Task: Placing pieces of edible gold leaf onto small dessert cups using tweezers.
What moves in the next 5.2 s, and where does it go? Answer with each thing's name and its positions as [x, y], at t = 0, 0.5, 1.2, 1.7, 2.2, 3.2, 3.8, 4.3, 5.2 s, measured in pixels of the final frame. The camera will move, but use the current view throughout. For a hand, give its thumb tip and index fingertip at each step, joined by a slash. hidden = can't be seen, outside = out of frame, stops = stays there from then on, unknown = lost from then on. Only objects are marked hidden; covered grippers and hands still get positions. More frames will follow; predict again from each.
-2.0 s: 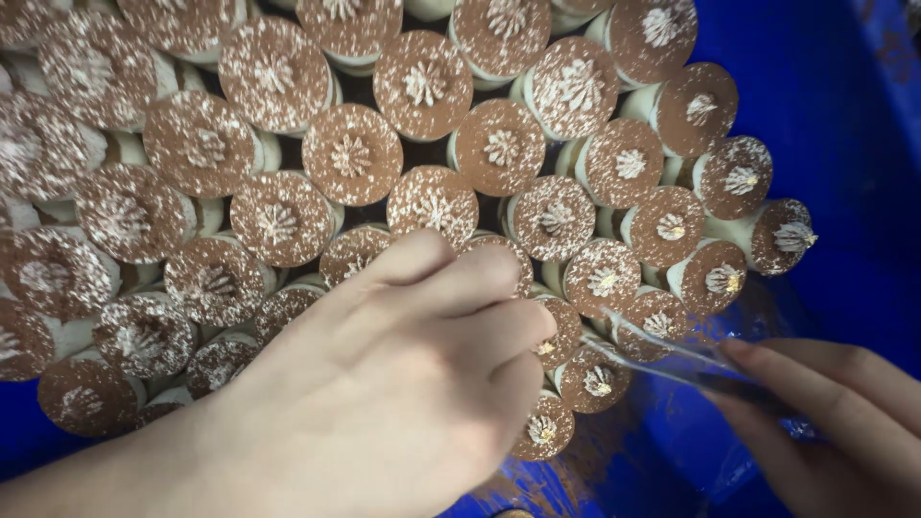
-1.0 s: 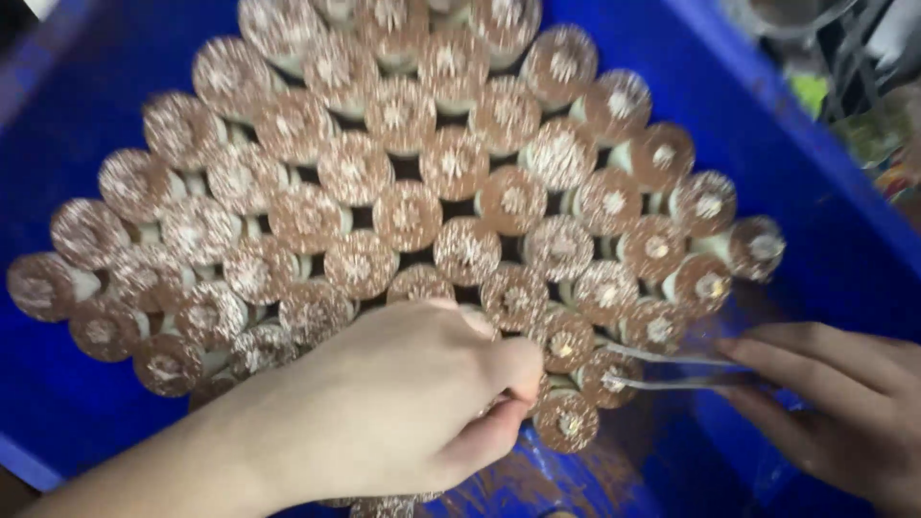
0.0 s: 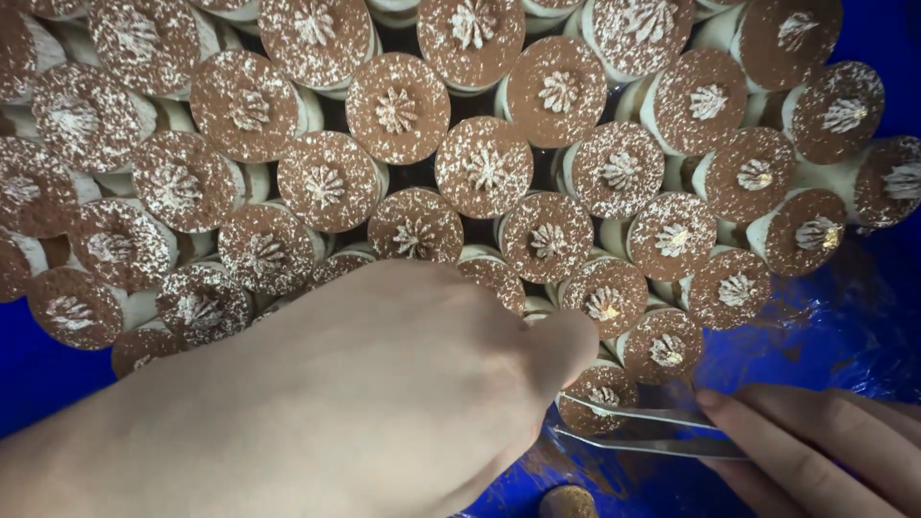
metal tweezers: [676, 435] [662, 422] [664, 414] [680, 433] [708, 423] [745, 355] [737, 354] [723, 350] [668, 387]
small gold leaf flake: hidden hidden hidden hidden [583, 326] [655, 316] [625, 313] [607, 314] [573, 373]
small gold leaf flake: hidden hidden hidden hidden [594, 418] [637, 448] [617, 451] [619, 459] hidden
left hand: [499, 427]/[515, 349] [505, 408]/[496, 352] [519, 410]/[529, 336] [552, 389]/[552, 376] [552, 368]/[567, 345] [576, 362]/[637, 323] [568, 379]/[621, 324] [573, 383]/[627, 325] [535, 299]/[547, 273]
right hand: [710, 435]/[714, 394] [693, 438]/[691, 384] [696, 430]/[696, 377] [708, 439]/[718, 396] [730, 421]/[767, 394] [774, 360]/[816, 329] [766, 363]/[819, 328] [760, 363]/[798, 326] [723, 397]/[718, 364]

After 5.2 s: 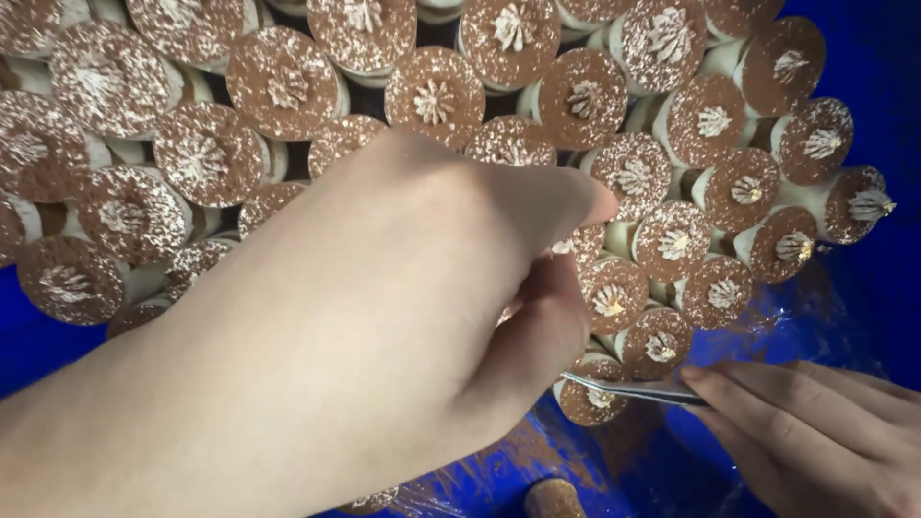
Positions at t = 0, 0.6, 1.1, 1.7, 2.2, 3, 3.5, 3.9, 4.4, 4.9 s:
metal tweezers: [655, 391] [670, 395] [679, 399] [675, 400] [701, 409] outside hidden hidden hidden hidden
left hand: [548, 287]/[559, 265] [550, 331]/[570, 288] [530, 373]/[554, 324] [541, 376]/[545, 332] [535, 372]/[548, 323] unknown
right hand: [706, 404]/[703, 370] [716, 407]/[711, 363] [719, 413]/[712, 365] [716, 409]/[703, 365] [726, 426]/[736, 378] outside unknown

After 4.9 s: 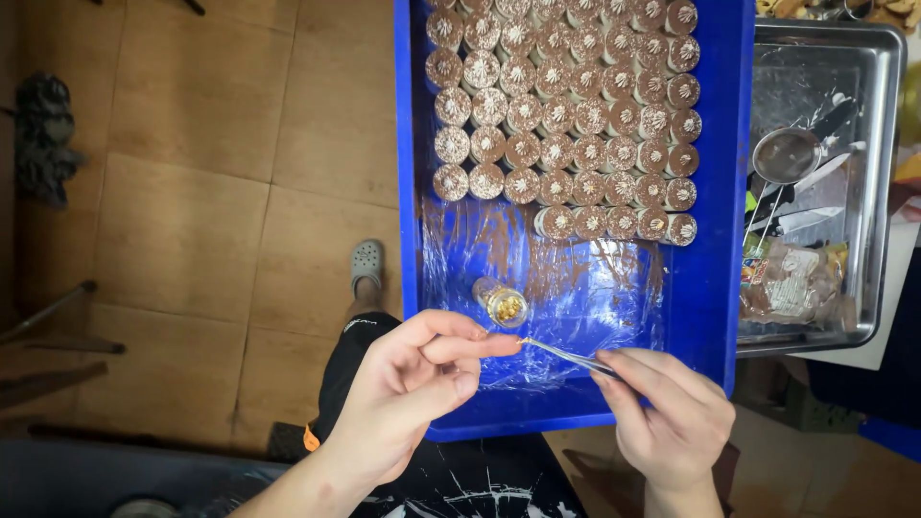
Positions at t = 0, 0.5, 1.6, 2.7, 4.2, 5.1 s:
metal tweezers: [583, 361] [599, 240] [561, 205] [613, 258] [594, 395] [626, 411]
small gold leaf flake: [522, 341] [560, 222] [523, 196] hidden hidden hidden
left hand: [470, 384]/[477, 339] [438, 288]/[437, 263] [450, 254]/[443, 225] [451, 259]/[443, 232] [553, 399]/[550, 387] [475, 362]/[473, 376]
right hand: [597, 363]/[610, 350] [611, 249]/[620, 237] [577, 211]/[578, 198] [618, 269]/[630, 253] [591, 410]/[596, 386] [620, 427]/[626, 405]

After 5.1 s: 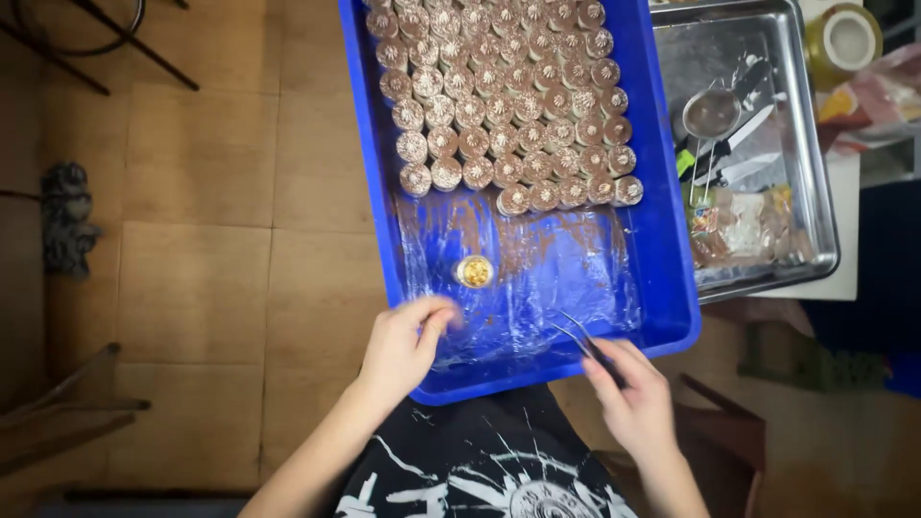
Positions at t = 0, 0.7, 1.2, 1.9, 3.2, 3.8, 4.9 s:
metal tweezers: [590, 347] [479, 279] [484, 280] [506, 278] [497, 277] [505, 286] [517, 310]
larger gold leaf piece: hidden hidden [457, 275] [454, 271] [459, 266] [441, 255] [470, 289]
left hand: [448, 313]/[447, 328] [459, 294]/[434, 233] [456, 291]/[436, 234] [456, 276]/[452, 262] [457, 273]/[453, 266] [439, 267]/[444, 264] [459, 300]/[464, 289]
right hand: [586, 361]/[590, 342] [486, 296]/[491, 281] [495, 288]/[497, 280] [512, 286]/[514, 277] [506, 288]/[506, 278] [510, 298]/[510, 280] [527, 327]/[513, 318]

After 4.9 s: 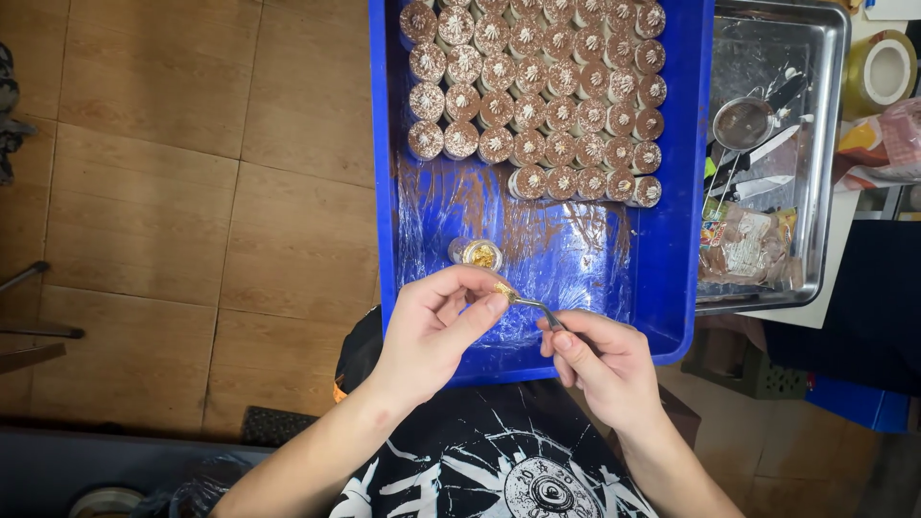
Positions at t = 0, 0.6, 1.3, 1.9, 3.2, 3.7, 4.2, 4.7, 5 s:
metal tweezers: [550, 317] [552, 316] [564, 287] [503, 157] stops
larger gold leaf piece: [505, 291] [506, 289] [433, 259] [434, 251] stops
tiny gold leaf fragment: hidden hidden [525, 265] [468, 142] [456, 138] stops
left hand: [500, 307]/[504, 293] [501, 309]/[505, 293] [435, 274]/[435, 264] [433, 260]/[424, 253] stops
right hand: [560, 337]/[543, 324] [560, 336]/[546, 325] [575, 306]/[565, 294] [513, 165]/[515, 157] [509, 162]/[515, 149] stops

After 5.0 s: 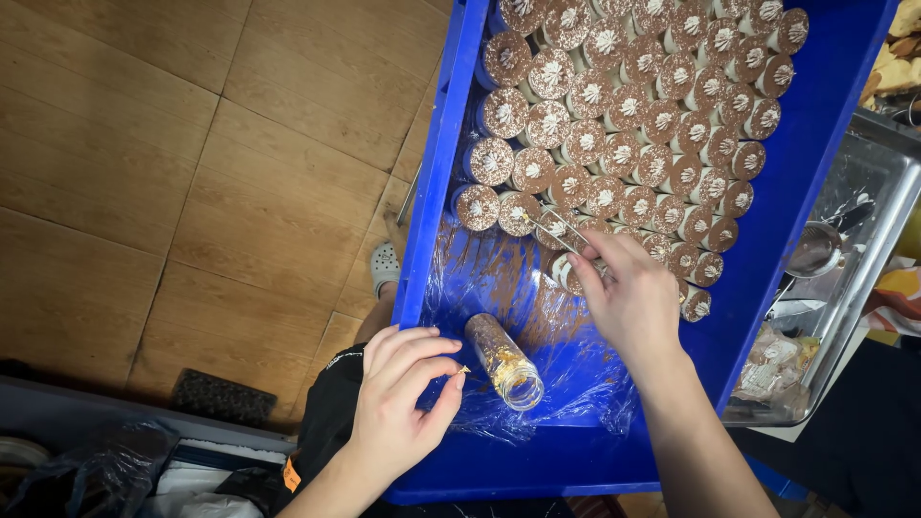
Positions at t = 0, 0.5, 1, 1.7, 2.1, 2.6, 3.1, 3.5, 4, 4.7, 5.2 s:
metal tweezers: [570, 236] [572, 244] [564, 242] [560, 242] [563, 245] [565, 247] [563, 246] [560, 245] [554, 239] [572, 252] [571, 311]
larger gold leaf piece: [463, 370] [482, 351] hidden hidden hidden hidden hidden hidden hidden hidden [499, 284]
left hand: [462, 378]/[453, 372] [475, 362]/[467, 353] [500, 274]/[491, 265] [498, 271]/[484, 267] [495, 272]/[481, 266] [499, 275]/[494, 259] [497, 279]/[487, 274] [495, 279]/[486, 272] [494, 279]/[486, 272] [494, 288]/[487, 275] [489, 294]/[495, 284]
right hand: [573, 259]/[584, 238] [570, 261]/[580, 238] [566, 263]/[576, 240] [564, 263]/[574, 240] [568, 268]/[579, 244] [564, 268]/[576, 244] [564, 267]/[576, 245] [563, 266]/[574, 242] [566, 267]/[578, 243] [577, 276]/[588, 252] [579, 336]/[583, 313]

